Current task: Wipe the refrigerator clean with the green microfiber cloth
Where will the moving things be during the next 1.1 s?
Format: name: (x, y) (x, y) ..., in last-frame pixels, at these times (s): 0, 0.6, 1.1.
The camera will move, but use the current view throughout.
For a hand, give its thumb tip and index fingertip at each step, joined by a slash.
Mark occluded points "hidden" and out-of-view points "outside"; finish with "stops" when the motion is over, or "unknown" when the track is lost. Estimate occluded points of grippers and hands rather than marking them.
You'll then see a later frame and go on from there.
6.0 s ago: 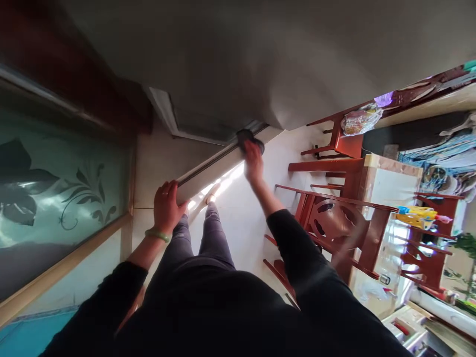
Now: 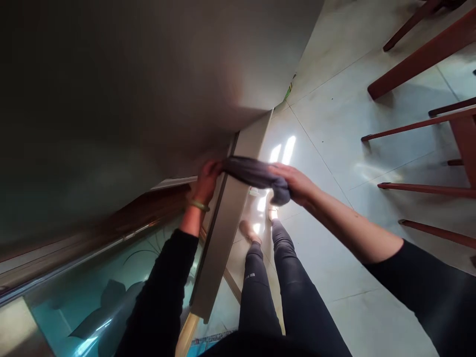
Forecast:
left hand: (224, 159)/(223, 159) (241, 181)/(232, 162) (229, 170)/(226, 167)

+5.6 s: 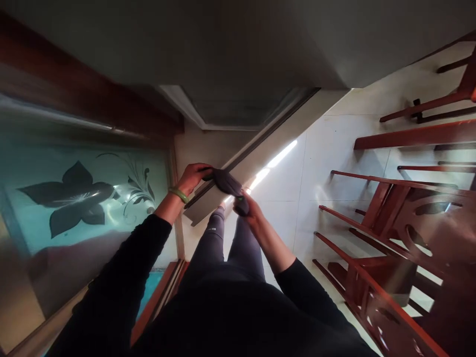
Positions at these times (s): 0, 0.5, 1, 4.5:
green and gray microfiber cloth: (230, 186) (204, 211) (187, 250) (218, 146)
gray lower refrigerator door: (259, 156) (246, 163) (243, 166) (246, 160)
left hand: (217, 170)/(213, 170) (190, 198)/(190, 198) (164, 240)/(166, 236) (221, 146)/(220, 155)
right hand: (236, 190)/(239, 195) (211, 212)/(215, 218) unknown

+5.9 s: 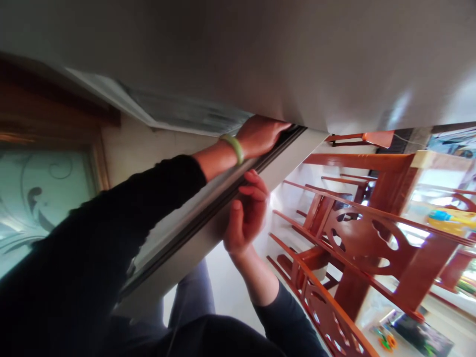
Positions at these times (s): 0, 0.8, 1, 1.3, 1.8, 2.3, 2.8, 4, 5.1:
green and gray microfiber cloth: hidden (203, 212) (217, 201) (217, 188) (155, 259) (137, 264) (155, 248) (154, 233) (208, 187)
gray lower refrigerator door: (223, 213) (225, 205) (227, 204) (227, 200) (233, 205) (233, 200) (229, 195) (210, 210) (213, 209)
right hand: (238, 203)/(239, 193) (254, 213)/(252, 199) (254, 214)/(253, 200) (254, 213)/(252, 200) (265, 205)/(254, 199) (263, 197)/(253, 190) (260, 191)/(251, 183) (179, 259)/(175, 242) (172, 250)/(169, 236)

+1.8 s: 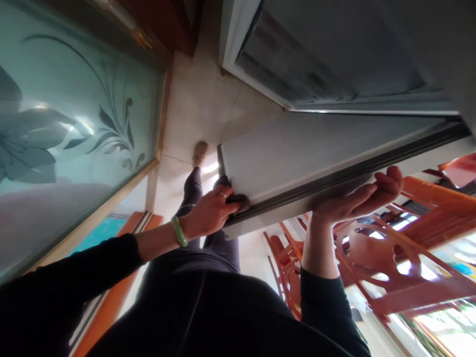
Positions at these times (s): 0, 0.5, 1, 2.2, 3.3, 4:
green and gray microfiber cloth: (232, 196) (218, 194) (257, 188) (252, 176) (337, 154) (341, 145)
gray lower refrigerator door: (320, 178) (321, 174) (319, 169) (332, 175) (319, 176) (322, 173)
left hand: (227, 209)/(241, 208) (208, 198)/(218, 199) (258, 200)/(255, 190) (252, 190)/(256, 167) (354, 159)/(347, 147) (352, 150)/(358, 143)
right hand: (371, 189)/(369, 181) (373, 182)/(373, 172) (379, 176)/(376, 165) (275, 203)/(278, 189) (272, 194)/(271, 183) (274, 195)/(273, 185)

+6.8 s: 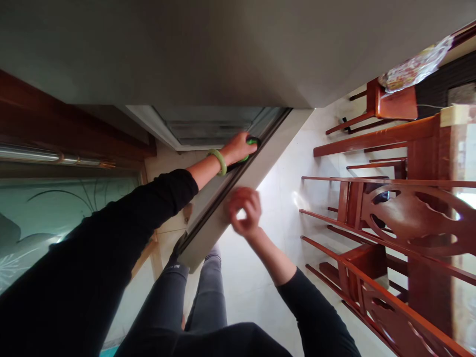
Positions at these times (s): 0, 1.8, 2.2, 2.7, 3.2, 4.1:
green and gray microfiber cloth: (249, 148) hidden (247, 160) (248, 157) (245, 164) (240, 175)
gray lower refrigerator door: (238, 180) (247, 183) (239, 188) (244, 185) (250, 180) (254, 176)
right hand: (234, 203)/(232, 204) (284, 132)/(289, 114) (285, 136)/(278, 122) (284, 136)/(278, 122) (287, 132)/(277, 123) (285, 134)/(273, 124)

